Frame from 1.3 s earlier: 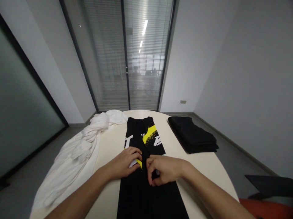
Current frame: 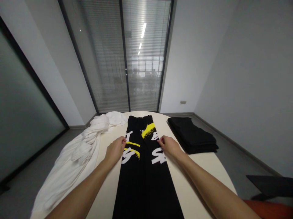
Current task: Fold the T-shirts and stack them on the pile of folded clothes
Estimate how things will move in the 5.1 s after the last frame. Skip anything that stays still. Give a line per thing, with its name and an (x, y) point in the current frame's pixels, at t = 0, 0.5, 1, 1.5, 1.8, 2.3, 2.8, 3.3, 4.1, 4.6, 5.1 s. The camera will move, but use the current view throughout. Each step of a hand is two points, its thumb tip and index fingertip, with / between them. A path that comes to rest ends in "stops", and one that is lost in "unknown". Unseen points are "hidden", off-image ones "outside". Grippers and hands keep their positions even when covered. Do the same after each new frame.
black T-shirt with yellow and white print: (143, 158) (143, 157) (142, 151) (142, 151) (142, 151) (142, 151) (142, 150) (142, 150) (142, 150) (143, 146) (143, 144)
left hand: (125, 143)/(126, 143) (125, 160)/(122, 156) (123, 153)/(122, 153) (125, 158)/(125, 158) (125, 158)/(125, 157) (135, 176)/(141, 174) (142, 178)/(145, 180) (139, 188)/(141, 178) (137, 164)/(139, 170) (141, 164)/(143, 160) (138, 153)/(139, 150)
right hand: (159, 141)/(162, 144) (165, 161)/(165, 160) (160, 149)/(158, 149) (150, 198)/(146, 191) outside/(146, 208) outside/(149, 216) outside/(153, 217) outside (153, 196)/(148, 188) (147, 162)/(145, 163) (156, 161)/(147, 147)

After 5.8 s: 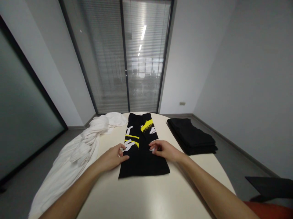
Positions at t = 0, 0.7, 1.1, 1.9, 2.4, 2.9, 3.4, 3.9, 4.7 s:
black T-shirt with yellow and white print: (142, 144) (142, 145) (142, 144) (145, 162) (145, 162) (145, 162) (145, 162) (145, 161) (144, 151)
left hand: (128, 156)/(126, 150) (122, 149)/(120, 153) (122, 151)/(121, 156) (125, 171)/(115, 182) (126, 181)/(127, 174) (124, 182)/(125, 177) (127, 184)/(131, 181) (132, 169)/(132, 165) (131, 143)/(131, 135)
right hand: (152, 153)/(150, 147) (165, 149)/(160, 147) (162, 148)/(160, 149) (167, 169)/(170, 170) (167, 184)/(168, 176) (168, 189)/(166, 177) (169, 189)/(165, 181) (164, 178)/(164, 174) (154, 143)/(152, 137)

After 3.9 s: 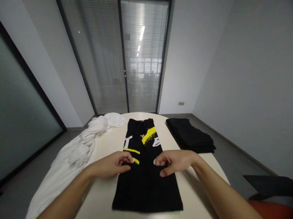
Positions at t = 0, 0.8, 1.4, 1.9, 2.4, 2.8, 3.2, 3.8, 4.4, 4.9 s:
black T-shirt with yellow and white print: (144, 161) (143, 151) (143, 150) (144, 169) (143, 170) (143, 171) (143, 170) (144, 163) (144, 149) (143, 149)
left hand: (131, 170)/(131, 166) (130, 144)/(130, 136) (126, 153)/(123, 149) (120, 178)/(118, 168) (127, 164)/(127, 160) (127, 166)/(128, 161) (126, 163)/(127, 161) (131, 139)/(130, 137) (133, 122)/(130, 119) (130, 128)/(128, 123)
right hand: (163, 178)/(163, 174) (153, 143)/(151, 138) (159, 147)/(164, 150) (165, 171)/(171, 168) (156, 165)/(157, 159) (156, 166)/(158, 162) (157, 165)/(161, 161) (157, 140)/(156, 139) (153, 122)/(153, 119) (153, 126)/(153, 121)

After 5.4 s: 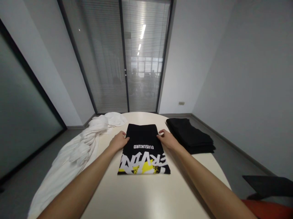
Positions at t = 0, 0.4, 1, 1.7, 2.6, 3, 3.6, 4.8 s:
black T-shirt with yellow and white print: (143, 148) (143, 148) (143, 148) (144, 154) (145, 171) stops
left hand: (128, 138)/(125, 135) (128, 145)/(126, 142) (124, 168)/(125, 145) (126, 151)/(121, 140) (127, 154)/(118, 162) (129, 147)/(124, 152) (128, 144)/(125, 139) (129, 142)/(126, 142)
right hand: (157, 136)/(159, 133) (158, 142)/(157, 136) (168, 167)/(157, 148) (160, 157)/(161, 158) (161, 154)/(170, 157) (157, 145)/(164, 148) (158, 142)/(161, 136) (160, 138)/(161, 134)

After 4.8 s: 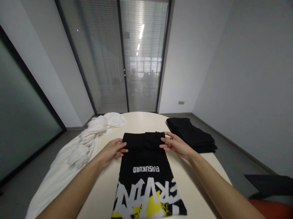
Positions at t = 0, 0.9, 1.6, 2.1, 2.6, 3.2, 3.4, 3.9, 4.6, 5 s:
black T-shirt with yellow and white print: (146, 172) (145, 161) (145, 167) (145, 167) (146, 170) (145, 170) (145, 170) (145, 170) (145, 170) (144, 160)
left hand: (129, 143)/(126, 143) (128, 142)/(129, 137) (128, 159)/(129, 155) (128, 151)/(128, 146) (124, 173)/(128, 164) (123, 153)/(125, 148) (124, 155)/(126, 150) (123, 155)/(127, 150) (124, 153)/(128, 151) (123, 148)/(126, 144)
right hand: (161, 139)/(162, 134) (165, 144)/(167, 141) (166, 166)/(163, 162) (166, 162)/(158, 153) (175, 181)/(167, 175) (170, 157)/(163, 150) (166, 155)/(160, 151) (167, 158)/(160, 151) (163, 150)/(159, 149) (162, 145)/(156, 140)

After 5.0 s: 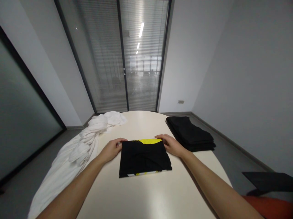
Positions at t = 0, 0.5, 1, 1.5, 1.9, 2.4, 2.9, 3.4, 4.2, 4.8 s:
left hand: (124, 145)/(127, 142) (123, 143)/(127, 141) (122, 141)/(126, 139) (133, 168)/(134, 157) (129, 164)/(134, 161) (128, 166)/(131, 164) (132, 168)/(133, 167) (127, 165)/(129, 167) (124, 165)/(128, 164) (137, 157)/(140, 144)
right hand: (162, 143)/(156, 138) (163, 141)/(156, 137) (164, 141)/(155, 135) (156, 164)/(154, 156) (155, 162)/(156, 161) (155, 163)/(149, 157) (156, 164)/(154, 160) (162, 162)/(159, 162) (158, 161)/(156, 160) (153, 149)/(149, 138)

